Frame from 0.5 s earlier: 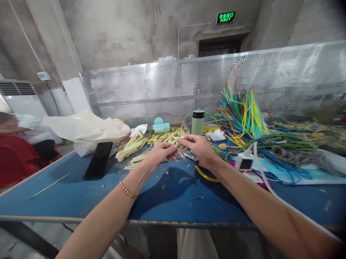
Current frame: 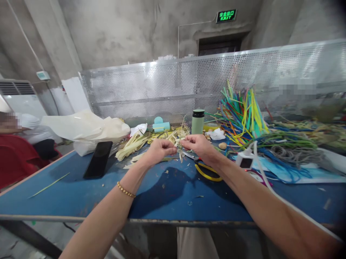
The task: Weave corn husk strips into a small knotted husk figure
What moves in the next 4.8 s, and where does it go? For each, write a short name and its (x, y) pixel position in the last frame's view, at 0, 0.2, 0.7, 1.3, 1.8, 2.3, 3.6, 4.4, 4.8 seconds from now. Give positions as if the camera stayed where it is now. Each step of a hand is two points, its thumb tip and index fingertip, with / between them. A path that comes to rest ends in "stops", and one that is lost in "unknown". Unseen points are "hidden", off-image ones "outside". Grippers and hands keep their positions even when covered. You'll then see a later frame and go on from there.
right hand: (178, 141)/(184, 149) (176, 143)/(180, 148) (175, 145)/(180, 151) (176, 150)/(180, 154) (177, 151)/(180, 155) (178, 149)/(183, 155) (179, 149)/(183, 154) (177, 143)/(182, 149) (179, 138)/(179, 143)

